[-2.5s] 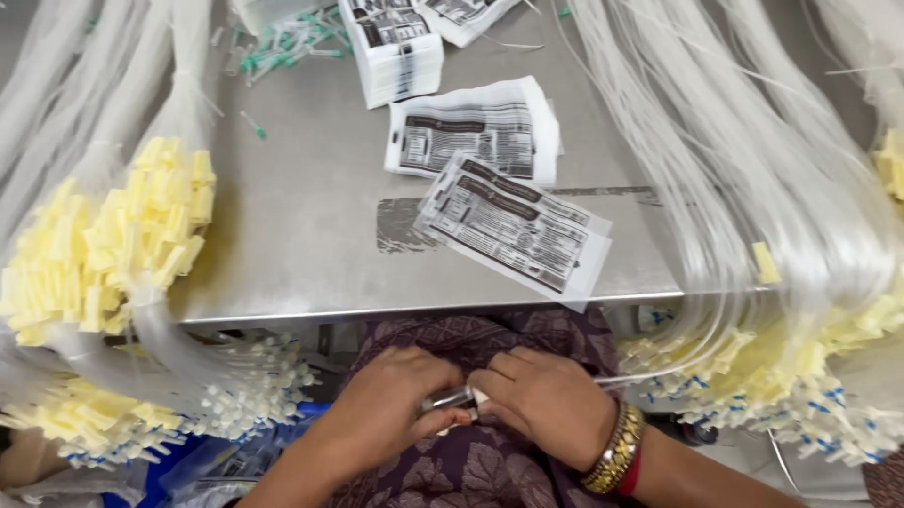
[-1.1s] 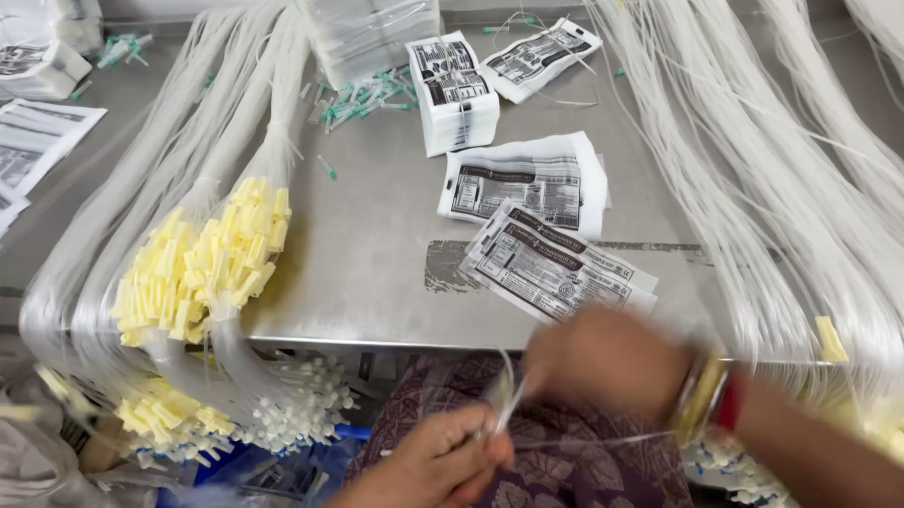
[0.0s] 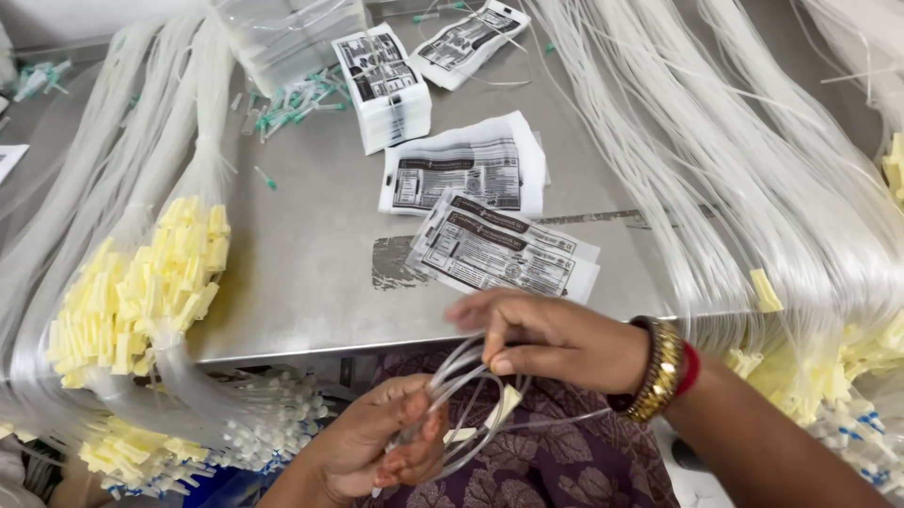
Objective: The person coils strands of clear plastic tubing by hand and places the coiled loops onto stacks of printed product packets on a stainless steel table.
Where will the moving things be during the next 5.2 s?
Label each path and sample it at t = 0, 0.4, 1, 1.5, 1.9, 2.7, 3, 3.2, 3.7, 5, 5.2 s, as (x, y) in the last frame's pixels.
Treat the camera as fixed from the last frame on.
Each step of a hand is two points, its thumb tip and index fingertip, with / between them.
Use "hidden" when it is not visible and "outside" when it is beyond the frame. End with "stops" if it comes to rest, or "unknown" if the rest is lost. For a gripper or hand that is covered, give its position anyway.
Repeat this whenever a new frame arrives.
clear IV tubing with yellow clamp: (466, 406) (474, 382) (582, 354) (720, 265) (723, 259) (691, 258) (695, 255) (689, 251) (622, 269) (401, 416) hidden
clear IV tubing with yellow clamp: (565, 421) (565, 421) (565, 421) (565, 421) (565, 421) (565, 421) (565, 421) (565, 421) hidden (519, 424) (486, 431)
printed IV set packet: (497, 258) (497, 258) (497, 258) (507, 252) (510, 248) (505, 259) (500, 261) (500, 261) (503, 262) (397, 417) outside
left hand: (418, 394)/(420, 431) (492, 410)/(486, 355) (544, 403)/(574, 410) (590, 308)/(571, 288) (580, 293)/(569, 290) (562, 289)/(557, 282) (564, 292)/(562, 284) (567, 293)/(563, 286) (570, 284)/(563, 279) (414, 428)/(409, 398) outside/(287, 482)
right hand: (492, 367)/(502, 364) (488, 338)/(474, 321) (566, 330)/(545, 349) (732, 242)/(721, 229) (745, 230)/(728, 219) (705, 229)/(683, 223) (712, 221)/(695, 216) (696, 217)/(683, 214) (625, 245)/(610, 242) (444, 400)/(440, 394) (447, 424)/(447, 414)

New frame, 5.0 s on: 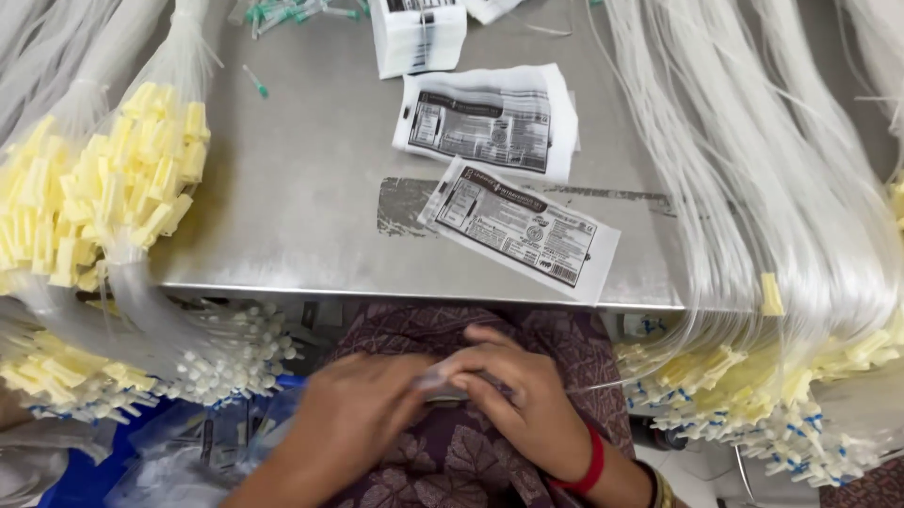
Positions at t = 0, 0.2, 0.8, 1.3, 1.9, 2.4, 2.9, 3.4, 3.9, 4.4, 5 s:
clear IV tubing with yellow clamp: (508, 395) (467, 396) (477, 307) (515, 378) (507, 369) (493, 369) (534, 386) (540, 345) (615, 341) (761, 237) (722, 227)
printed IV set packet: (403, 384) (245, 460) hidden hidden hidden hidden hidden hidden hidden hidden hidden
printed IV set packet: (520, 230) (520, 230) (520, 230) (520, 230) (520, 230) (520, 230) (520, 230) (520, 230) (520, 230) (499, 231) (510, 238)
left hand: (423, 399)/(419, 366) (261, 469)/(256, 431) (371, 437)/(400, 412) (462, 393)/(468, 412) (436, 413)/(440, 430) (364, 431)/(372, 461) (452, 362)/(460, 406) (532, 391)/(551, 344) (565, 392)/(572, 402) (611, 275)/(584, 253) (596, 250)/(594, 252)
right hand: (465, 374)/(460, 368) (451, 395)/(450, 383) (531, 295)/(518, 260) (525, 419)/(545, 403) (614, 298)/(594, 298) (655, 267)/(630, 269) (558, 340)/(559, 334) (569, 294)/(536, 258) (611, 323)/(578, 337) (774, 228)/(763, 215) (747, 217)/(721, 206)

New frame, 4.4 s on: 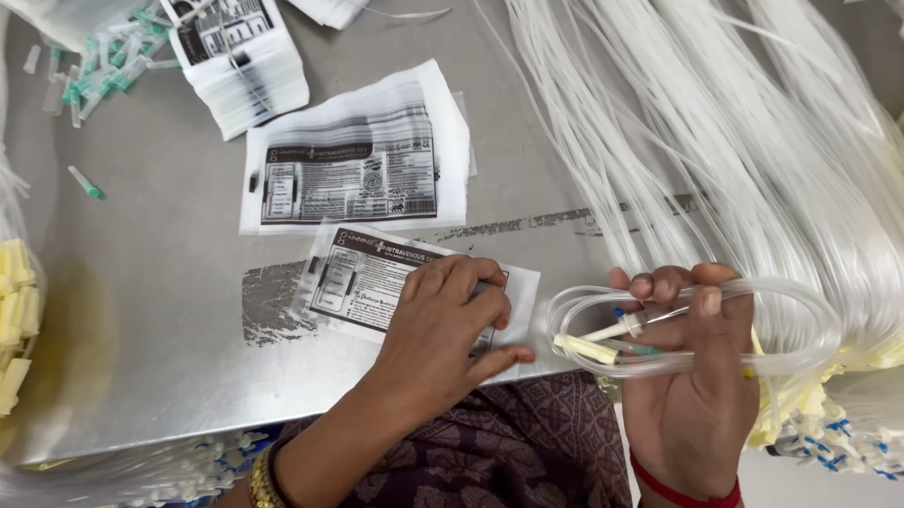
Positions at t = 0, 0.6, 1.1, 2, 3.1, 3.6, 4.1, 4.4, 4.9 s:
clear IV tubing with yellow clamp: (685, 327) (632, 320) (607, 348) (427, 419) hidden hidden hidden hidden hidden
clear IV tubing with yellow clamp: hidden hidden hidden hidden (569, 389) (357, 416) (353, 459) (229, 471) (229, 499)
printed IV set packet: (418, 294) (428, 302) (420, 317) (399, 419) hidden hidden hidden hidden hidden
left hand: (528, 360)/(493, 333) (499, 340)/(496, 342) (514, 365)/(505, 358) (468, 412)/(462, 408) outside/(361, 458) outside outside (95, 503)/(161, 501) outside
right hand: (711, 294)/(696, 271) (672, 282)/(639, 264) (616, 316)/(578, 298) (520, 417)/(529, 342) (589, 419)/(574, 398) (418, 366)/(404, 335) (409, 433)/(414, 419) (449, 432)/(447, 433) (398, 502)/(407, 488)

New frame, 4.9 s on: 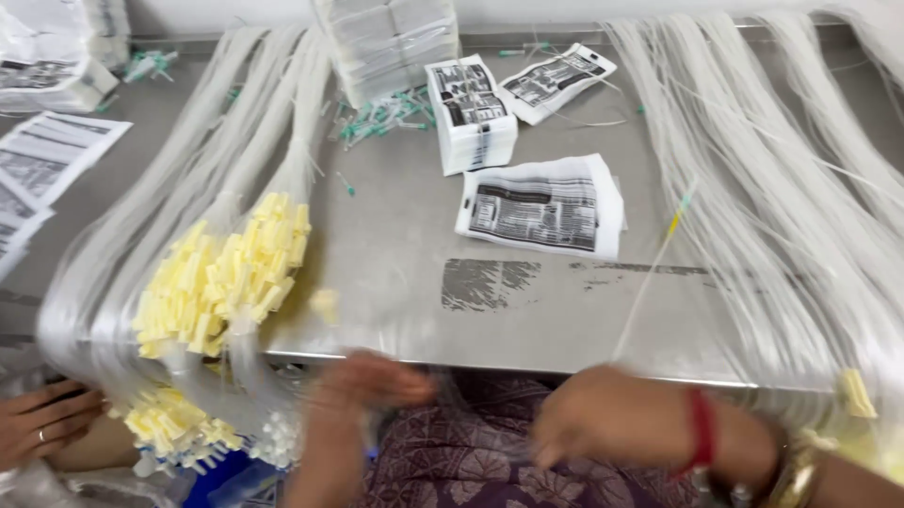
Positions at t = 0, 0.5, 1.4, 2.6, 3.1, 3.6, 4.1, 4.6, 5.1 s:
clear IV tubing with yellow clamp: (438, 395) (455, 386) (528, 403) (607, 363) (676, 257) (706, 277) (722, 283) (730, 268) (689, 284)
printed IV set packet: hidden hidden hidden hidden (530, 190) (536, 264) (524, 273) stops
fanned stack of printed packets: (540, 207) (540, 207) (540, 207) (540, 207) (527, 182) (540, 232) (521, 233) stops
left hand: (353, 376)/(377, 396) (425, 378)/(444, 386) (471, 369)/(487, 397) (584, 415)/(611, 416) (590, 219)/(579, 209) (604, 284)/(600, 233) (617, 314)/(584, 292) (589, 298)/(586, 296) (597, 292)/(594, 289)
right hand: (567, 434)/(563, 436) (535, 428)/(534, 430) (559, 354)/(520, 361) (588, 343)/(570, 350) (690, 225)/(683, 220) (727, 241)/(712, 239) (750, 255)/(737, 246) (749, 245)/(743, 236) (703, 252)/(700, 247)

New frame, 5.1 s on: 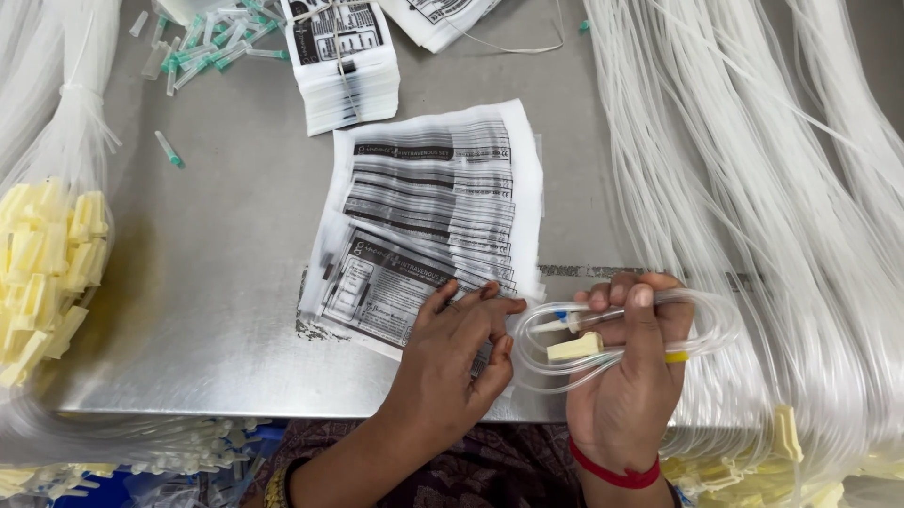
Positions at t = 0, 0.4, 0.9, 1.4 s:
clear IV tubing with yellow clamp: (621, 339) (596, 351) (513, 384) (421, 490)
printed IV set packet: (412, 305) (419, 320) (397, 398) (396, 487)
left hand: (505, 339)/(502, 334) (511, 353)/(516, 324) (495, 383)/(492, 382) (485, 460)/(489, 432)
right hand: (643, 295)/(640, 286) (630, 313)/(603, 311) (576, 385)/(591, 292) outside/(491, 465)

